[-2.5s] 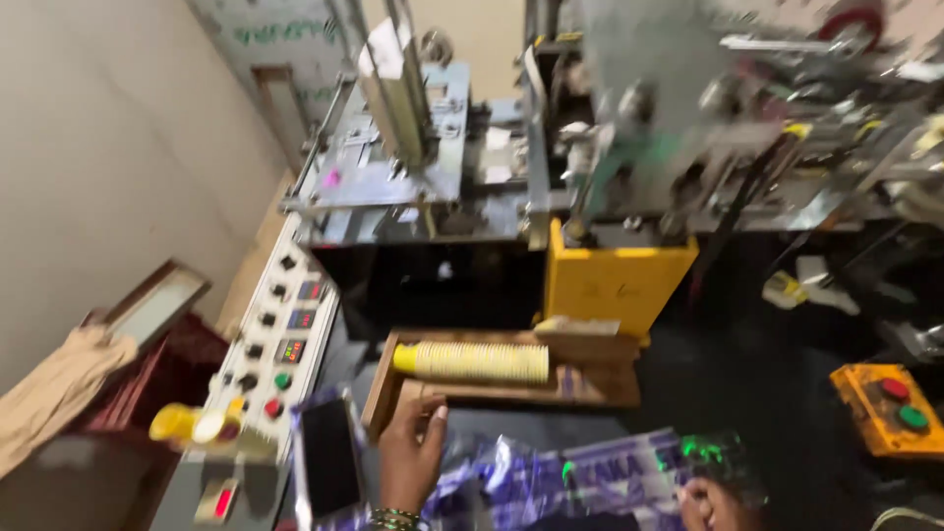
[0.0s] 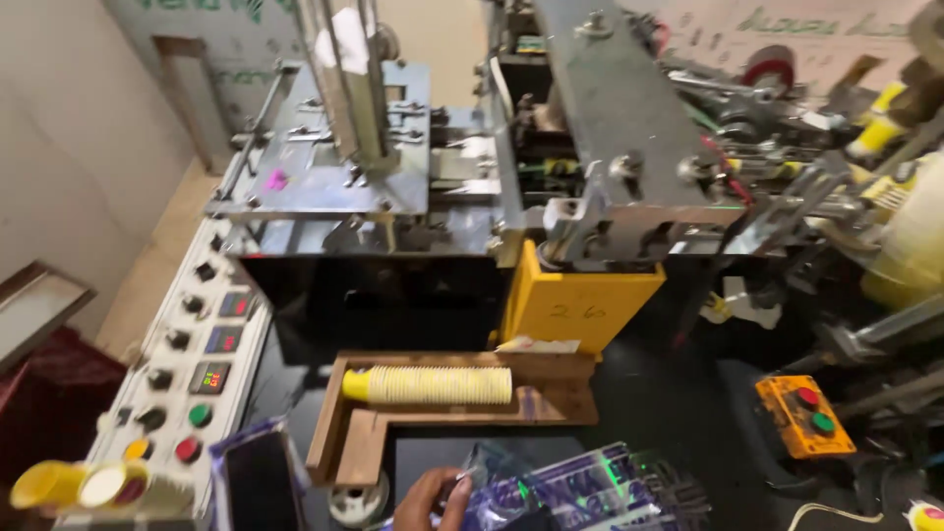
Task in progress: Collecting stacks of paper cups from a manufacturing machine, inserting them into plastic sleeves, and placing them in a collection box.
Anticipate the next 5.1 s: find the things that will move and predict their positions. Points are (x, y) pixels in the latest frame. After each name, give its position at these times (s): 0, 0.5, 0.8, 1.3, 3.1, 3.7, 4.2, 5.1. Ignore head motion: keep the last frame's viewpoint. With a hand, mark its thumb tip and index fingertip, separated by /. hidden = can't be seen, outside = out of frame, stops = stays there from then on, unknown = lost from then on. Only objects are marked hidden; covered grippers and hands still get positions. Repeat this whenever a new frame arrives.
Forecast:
long stack of yellow paper cups: (429, 385) (429, 385) (443, 400) (442, 401) (443, 427) (455, 443) outside outside
clear plastic sleeve with purple print: (499, 481) (496, 501) (515, 509) (510, 508) hidden (380, 473) (429, 511) outside
left hand: (462, 481)/(457, 476) (504, 520)/(497, 510) (498, 503)/(500, 477) (501, 464)/(499, 461) unknown
right hand: (875, 344)/(879, 278) (540, 401)/(524, 402) (544, 399)/(539, 398) (525, 413)/(529, 396) (537, 433)/(534, 429) (534, 477)/(529, 438) outside outside

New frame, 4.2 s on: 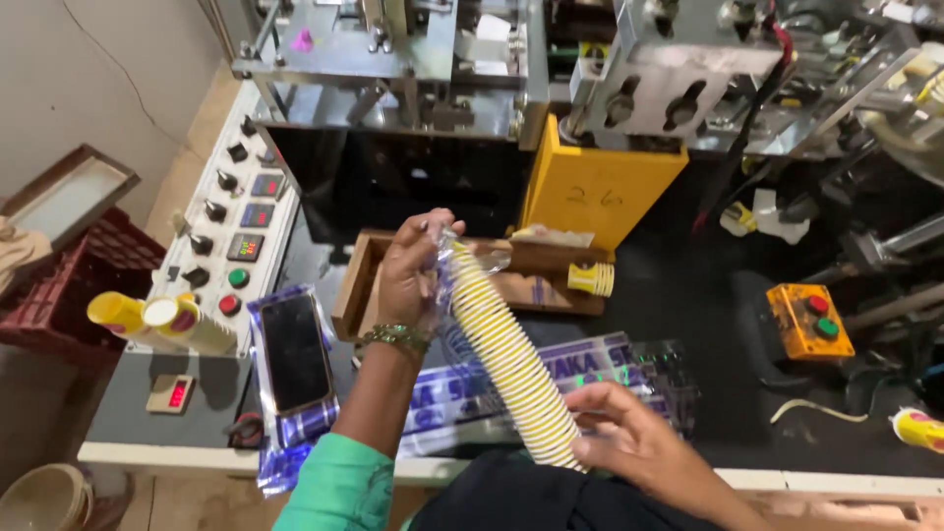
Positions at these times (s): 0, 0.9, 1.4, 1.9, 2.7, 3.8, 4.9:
long stack of yellow paper cups: (509, 354) (516, 380) (523, 385) (525, 388) (529, 387) (534, 387) (538, 396)
clear plastic sleeve with purple print: (454, 317) (458, 345) (468, 350) (470, 350) (475, 349) (472, 347) (475, 362)
left hand: (429, 230)/(435, 218) (437, 255)/(446, 246) (447, 252)/(459, 242) (452, 250)/(462, 242) (461, 245)/(469, 236) (459, 259)/(475, 255) (460, 279)/(476, 279)
right hand: (582, 454)/(565, 406) (632, 526)/(608, 485) (620, 524)/(596, 479) (607, 511)/(589, 461) (588, 495)/(577, 443) (574, 469)/(566, 405) (571, 452)/(564, 388)

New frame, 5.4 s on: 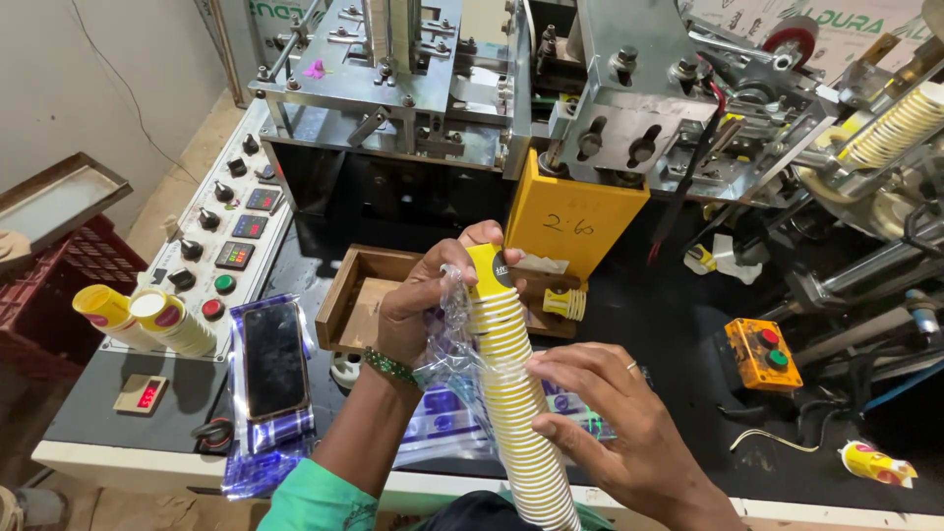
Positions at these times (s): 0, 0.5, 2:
long stack of yellow paper cups: (513, 386) (518, 387) (475, 372)
clear plastic sleeve with purple print: (459, 354) (461, 356) (407, 343)
left hand: (453, 276)/(464, 281) (459, 278)/(470, 281) (386, 265)/(400, 262)
right hand: (538, 427)/(535, 368) (539, 420)/(540, 350) (575, 461)/(561, 428)

